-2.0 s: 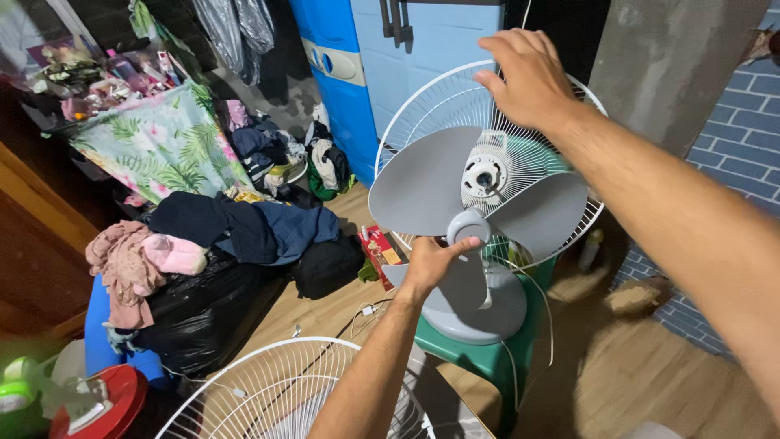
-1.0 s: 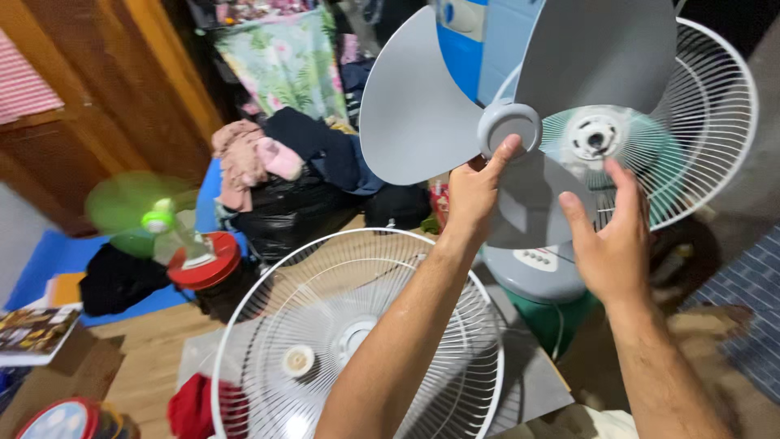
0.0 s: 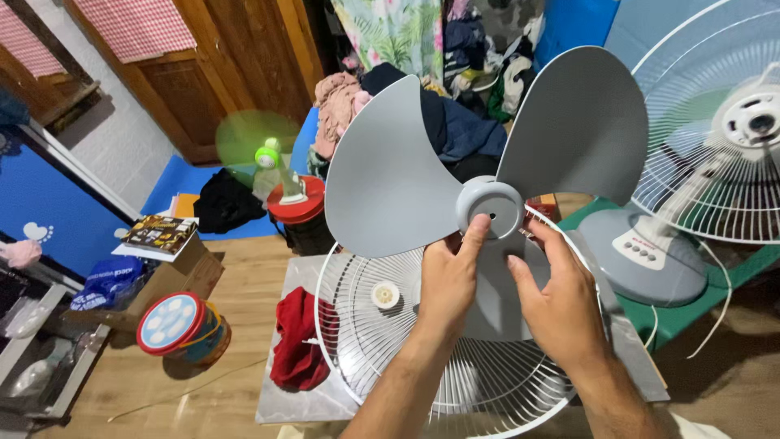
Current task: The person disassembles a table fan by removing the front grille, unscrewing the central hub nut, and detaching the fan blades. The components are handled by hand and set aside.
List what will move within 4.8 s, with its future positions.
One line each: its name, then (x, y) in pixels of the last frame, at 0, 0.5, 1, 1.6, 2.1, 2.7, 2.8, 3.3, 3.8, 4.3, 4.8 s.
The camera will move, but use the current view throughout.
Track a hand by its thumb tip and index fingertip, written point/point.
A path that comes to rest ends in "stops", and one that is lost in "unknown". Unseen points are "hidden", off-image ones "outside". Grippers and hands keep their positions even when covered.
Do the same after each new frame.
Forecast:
gray three-blade fan propeller: (490, 210) (464, 252) (446, 270) (438, 276) (437, 287) (435, 294) (429, 295) (453, 235) stops
white round grille lock nut: (756, 121) (756, 121) (756, 121) (756, 121) (756, 121) (756, 121) (756, 121) (756, 121) (756, 121) outside (777, 133)
left hand: (482, 220)/(486, 220) (457, 353)/(443, 307) (425, 331)/(409, 259) (415, 329)/(406, 269) (413, 333)/(409, 277) (419, 345)/(409, 283) (415, 349)/(404, 281) (510, 316)/(514, 254) (687, 221)/(698, 191) outside outside
right hand: (511, 260)/(529, 223) (493, 288)/(497, 252) (480, 290)/(470, 262) (468, 294)/(462, 271) (466, 302)/(459, 278) (469, 313)/(460, 287) (470, 314)/(462, 284) (547, 293)/(556, 246) (746, 196)/(774, 167) outside (775, 146)/(752, 156)

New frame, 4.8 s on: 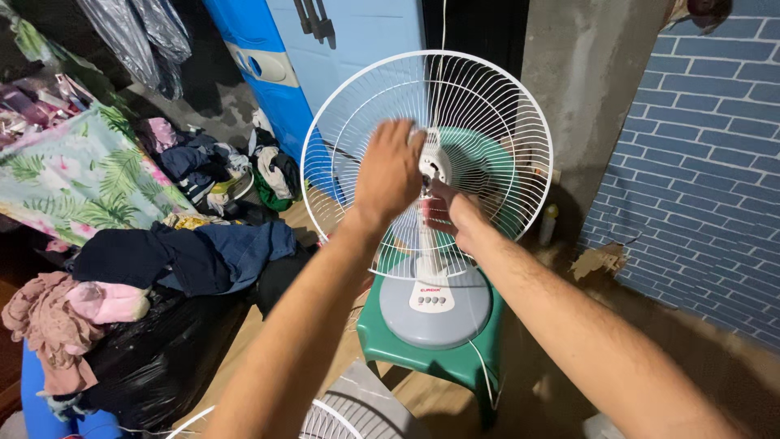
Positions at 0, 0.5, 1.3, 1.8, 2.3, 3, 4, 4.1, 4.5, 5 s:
white round grille lock nut: (430, 174) (426, 181) (420, 184) (420, 184) (420, 184) (420, 184) (419, 179) (418, 178) (413, 173) (411, 174)
left hand: (408, 162)/(421, 128) (391, 108)/(402, 41) (393, 122)/(403, 50) (403, 125)/(409, 54) (402, 126)/(409, 53) (402, 127)/(407, 51) (337, 170)/(292, 129) (336, 193)/(285, 167) (340, 235)/(315, 212) (336, 243)/(315, 213)
right hand: (435, 184)/(430, 195) (426, 190)/(425, 196) (441, 187)/(444, 185) (506, 96)/(509, 74) (516, 117)/(523, 93) (413, 217)/(416, 192) (417, 182)/(429, 187) (413, 178)/(439, 172) (409, 188)/(421, 162) (422, 187)/(408, 173)

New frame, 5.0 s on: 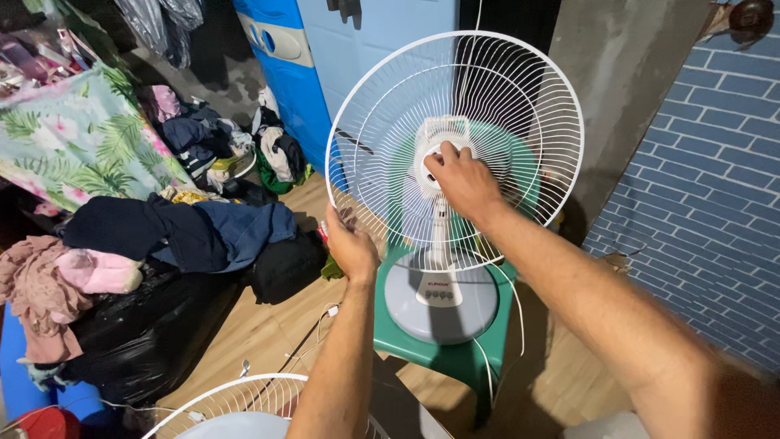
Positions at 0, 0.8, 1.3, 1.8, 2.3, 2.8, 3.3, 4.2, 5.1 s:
white round grille lock nut: (441, 165) (441, 164) (441, 165) (447, 164) (458, 161) (450, 164) (445, 164) (453, 164) (451, 167)
left hand: (354, 230)/(335, 197) (356, 235)/(337, 202) (354, 234)/(334, 202) (421, 201)/(424, 164) (451, 176)/(455, 156) (449, 187)/(444, 157) (446, 198)/(436, 169) (446, 196)/(439, 164) (430, 209)/(428, 176)
right hand: (449, 179)/(436, 163) (446, 184)/(429, 175) (451, 181)/(430, 172) (441, 178)/(434, 165) (460, 176)/(466, 152) (464, 175)/(455, 154) (448, 180)/(439, 167) (465, 187)/(470, 169) (472, 176)/(453, 157)

